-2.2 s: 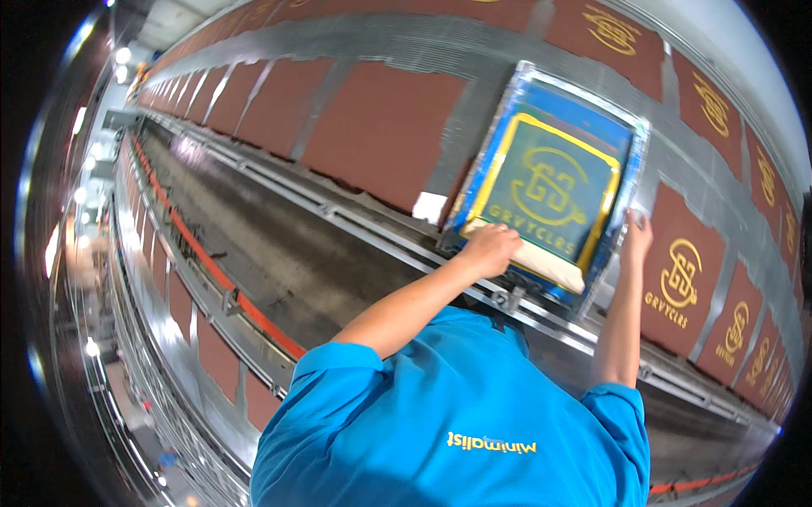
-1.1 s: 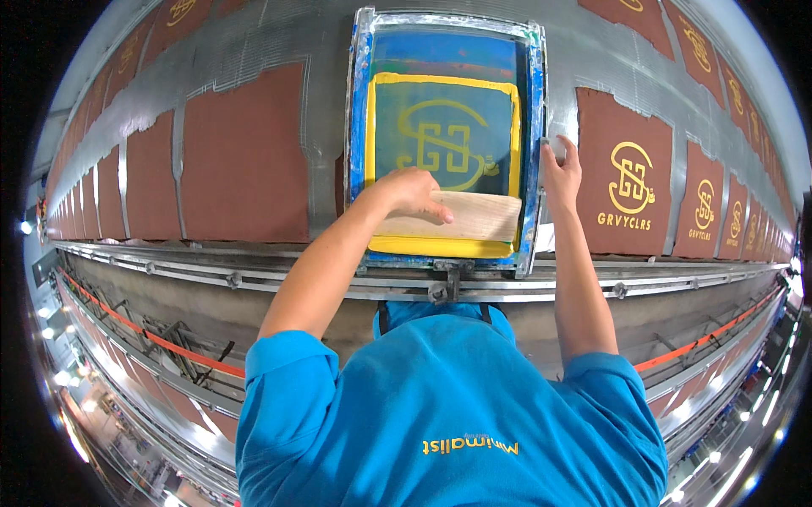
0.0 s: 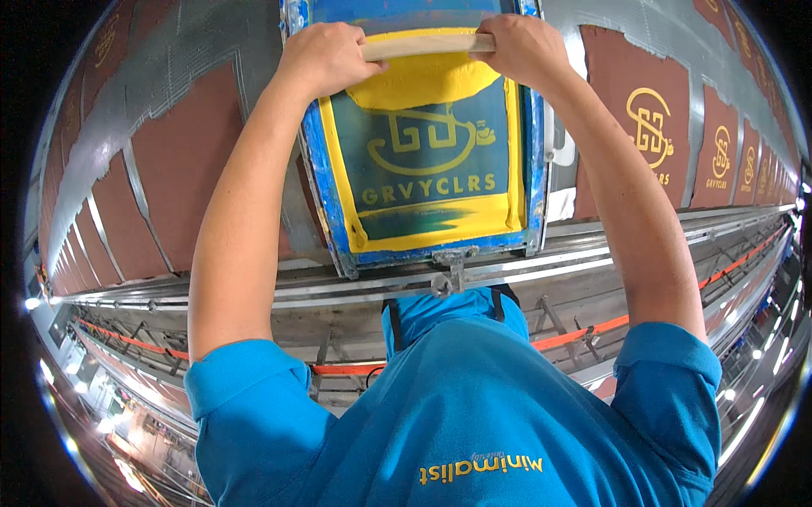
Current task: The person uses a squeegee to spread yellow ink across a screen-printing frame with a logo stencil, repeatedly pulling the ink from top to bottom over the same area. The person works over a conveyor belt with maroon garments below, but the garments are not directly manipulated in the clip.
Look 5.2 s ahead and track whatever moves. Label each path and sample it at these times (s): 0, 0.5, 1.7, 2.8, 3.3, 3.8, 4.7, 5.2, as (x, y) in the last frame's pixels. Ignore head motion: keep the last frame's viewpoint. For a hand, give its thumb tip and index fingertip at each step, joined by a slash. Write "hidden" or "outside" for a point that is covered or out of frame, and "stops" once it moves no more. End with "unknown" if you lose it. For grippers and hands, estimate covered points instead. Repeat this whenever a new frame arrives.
wooden squeegee: (426, 44) (434, 233) (431, 191) (283, 218) (235, 224) (190, 130) (200, 119) (230, 251)
blue screen-printing frame: (422, 123) (422, 123) (422, 123) (260, 138) (211, 154) (214, 156) (193, 173) (193, 173)
left hand: (379, 69)/(358, 55) (387, 254)/(383, 215) (382, 220)/(369, 184) (287, 234)/(266, 217) (235, 237)/(227, 216) (186, 148)/(181, 132) (178, 145)/(174, 133) (214, 266)/(207, 240)
right hand: (478, 52)/(485, 43) (488, 226)/(487, 208) (490, 190)/(489, 177) (394, 79)/(415, 63) (293, 114)/(316, 94) (294, 121)/(315, 100) (230, 111)/(235, 98) (258, 244)/(255, 234)

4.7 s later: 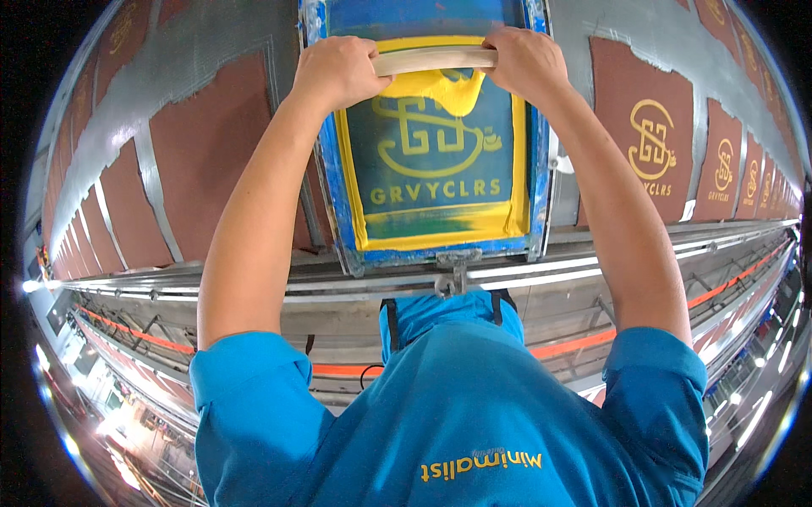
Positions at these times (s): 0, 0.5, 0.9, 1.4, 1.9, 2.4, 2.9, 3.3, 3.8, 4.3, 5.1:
wooden squeegee: (434, 58) (437, 230) (435, 90) (432, 46) (439, 235) (442, 227) (430, 193) (433, 192) (435, 125) (427, 53) (421, 181)
blue screen-printing frame: (430, 127) (430, 127) (430, 127) (430, 127) (430, 127) (433, 102) (424, 102) (426, 111) (421, 112) (413, 119) (413, 119)
left hand: (388, 77)/(368, 61) (393, 250)/(388, 215) (404, 115)/(362, 108) (392, 66)/(360, 53) (391, 255)/(385, 215) (433, 243)/(438, 219) (441, 209)/(408, 187) (440, 209)/(406, 181) (437, 144)/(399, 111) (382, 67)/(360, 55) (370, 202)/(364, 170)
right hand: (486, 68)/(490, 57) (494, 223)/(490, 212) (493, 105)/(507, 95) (482, 60)/(495, 47) (497, 235)/(494, 219) (564, 97)/(571, 92) (555, 97)/(563, 83) (547, 107)/(554, 96) (538, 110)/(548, 97) (527, 88)/(562, 69) (484, 182)/(479, 168)

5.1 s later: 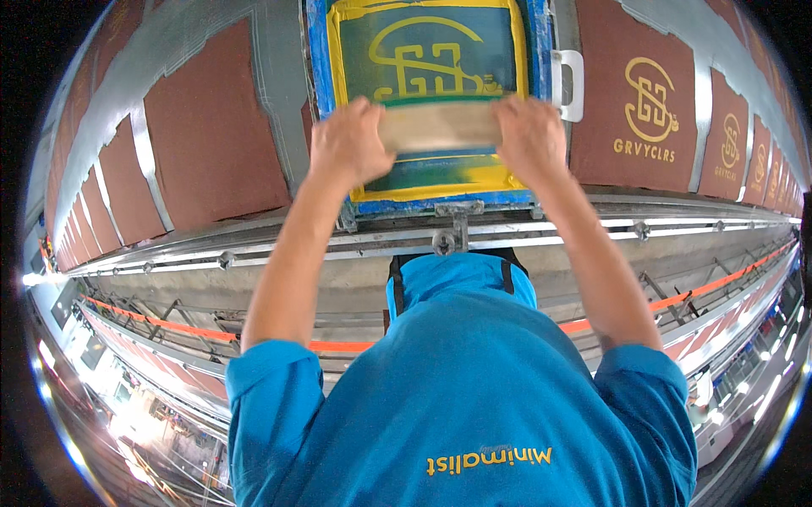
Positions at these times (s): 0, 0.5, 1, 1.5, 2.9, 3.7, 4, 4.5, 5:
wooden squeegee: (439, 125) (438, 64) outside (440, 177) (257, 181) (237, 59) (236, 61) (248, 142) (239, 144)
blue screen-printing frame: (429, 66) (429, 66) (429, 66) (429, 66) (259, 104) (248, 112) (219, 118) stops
left hand: (386, 149)/(380, 117) (396, 87)/(360, 85) (390, 11)/(358, 6) (386, 195)/(381, 161) (253, 199)/(250, 171) (222, 77)/(219, 63) (214, 83)/(209, 77) (220, 167)/(217, 146) (220, 167)/(212, 162)
right hand: (505, 128)/(500, 113) (494, 75)/(505, 70) (480, 5)/outside (502, 178)/(500, 162) (345, 65)/(368, 45) (334, 77)/(369, 57) (256, 56)/(272, 29) (295, 137)/(287, 119) (267, 143)/(280, 131)

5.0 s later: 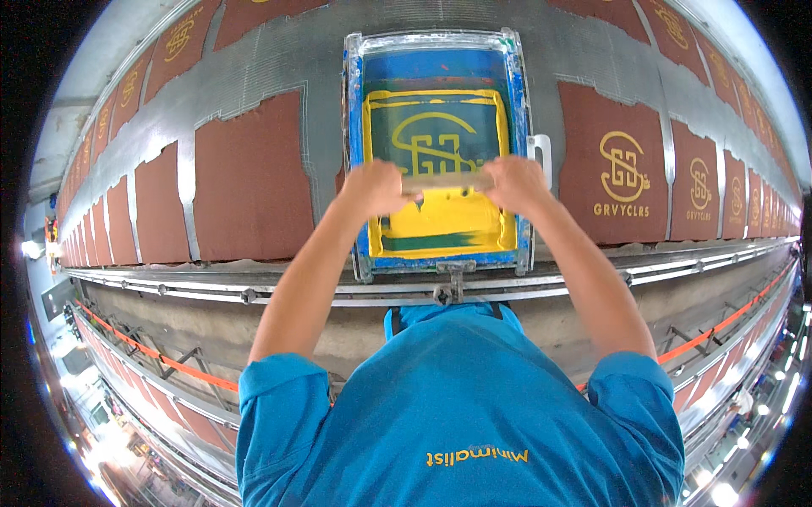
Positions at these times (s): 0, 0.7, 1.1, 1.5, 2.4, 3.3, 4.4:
wooden squeegee: (444, 183) (440, 140) (443, 245) (448, 238) (271, 236) (262, 131) (269, 247)
blue screen-printing frame: (438, 150) (438, 150) (438, 150) (442, 144) (268, 173) (266, 178) (255, 181)
left hand: (420, 199)/(391, 193) (411, 154)/(394, 136) (406, 259)/(398, 238) (428, 251)/(434, 231) (266, 251)/(259, 231) (248, 144)/(245, 131) (246, 259)/(242, 236)
right hand: (480, 188)/(489, 182) (482, 149)/(480, 131) (470, 253)/(482, 234) (535, 136)/(546, 123) (336, 149)/(352, 139) (339, 154)/(363, 145) (305, 248)/(299, 231)

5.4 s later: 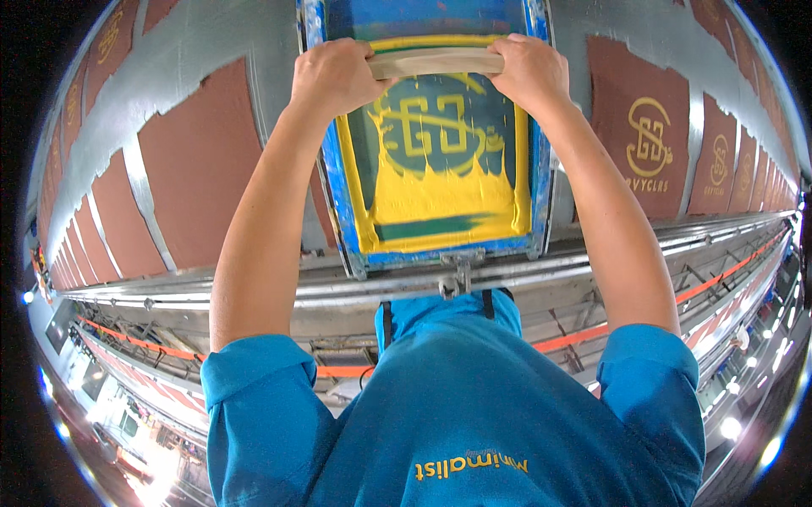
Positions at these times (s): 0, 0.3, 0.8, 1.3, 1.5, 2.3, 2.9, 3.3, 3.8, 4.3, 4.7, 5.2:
wooden squeegee: (434, 62) (444, 196) (447, 223) (332, 224) (267, 216) (252, 229) (223, 110) (227, 111) (250, 231) (222, 143) (221, 107) (253, 243)
blue screen-printing frame: (434, 124) (434, 124) (431, 104) (320, 117) (260, 143) (238, 159) (240, 164) (225, 167) stops
left hand: (393, 82)/(368, 63) (392, 220)/(382, 194) (434, 243)/(435, 216) (337, 234)/(315, 223) (272, 233)/(255, 209) (249, 239)/(246, 208) (206, 127)/(202, 110) (204, 132)/(196, 119) (225, 251)/(220, 228) (201, 169)/(192, 162) (200, 129)/(191, 120) (228, 259)/(221, 236)
right hand: (487, 69)/(492, 52) (507, 198)/(493, 182) (565, 102)/(570, 92) (455, 84)/(471, 66) (360, 104)/(376, 87) (322, 122)/(346, 100) (328, 127)/(362, 105) (259, 110)/(265, 84) (292, 229)/(280, 209) (254, 144)/(256, 127) (249, 99)/(257, 82) (297, 239)/(287, 227)

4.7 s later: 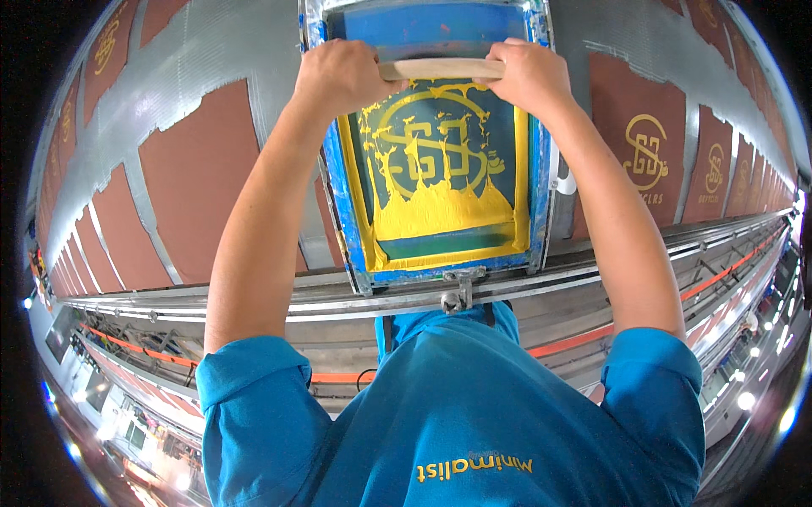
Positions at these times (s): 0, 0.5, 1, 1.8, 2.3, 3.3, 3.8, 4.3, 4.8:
wooden squeegee: (438, 70) (444, 233) (449, 230) (243, 242) (246, 246) (220, 137) (248, 248) (218, 170) (213, 138)
blue screen-printing frame: (433, 139) (433, 139) (442, 119) (243, 168) (235, 175) (212, 196) stops
left hand: (402, 86)/(368, 72) (401, 252)/(392, 225) (433, 248)/(439, 227) (247, 257)/(232, 242) (244, 260)/(240, 232) (195, 158)/(189, 143) (225, 265)/(216, 242) (203, 195)/(193, 191) (196, 159)/(185, 149)
right hand: (484, 76)/(494, 62) (499, 230)/(493, 217) (560, 117)/(567, 103) (330, 137)/(345, 117) (316, 145)/(334, 122) (252, 137)/(252, 117) (290, 248)/(278, 231) (249, 170)/(254, 157) (241, 132)/(245, 115)

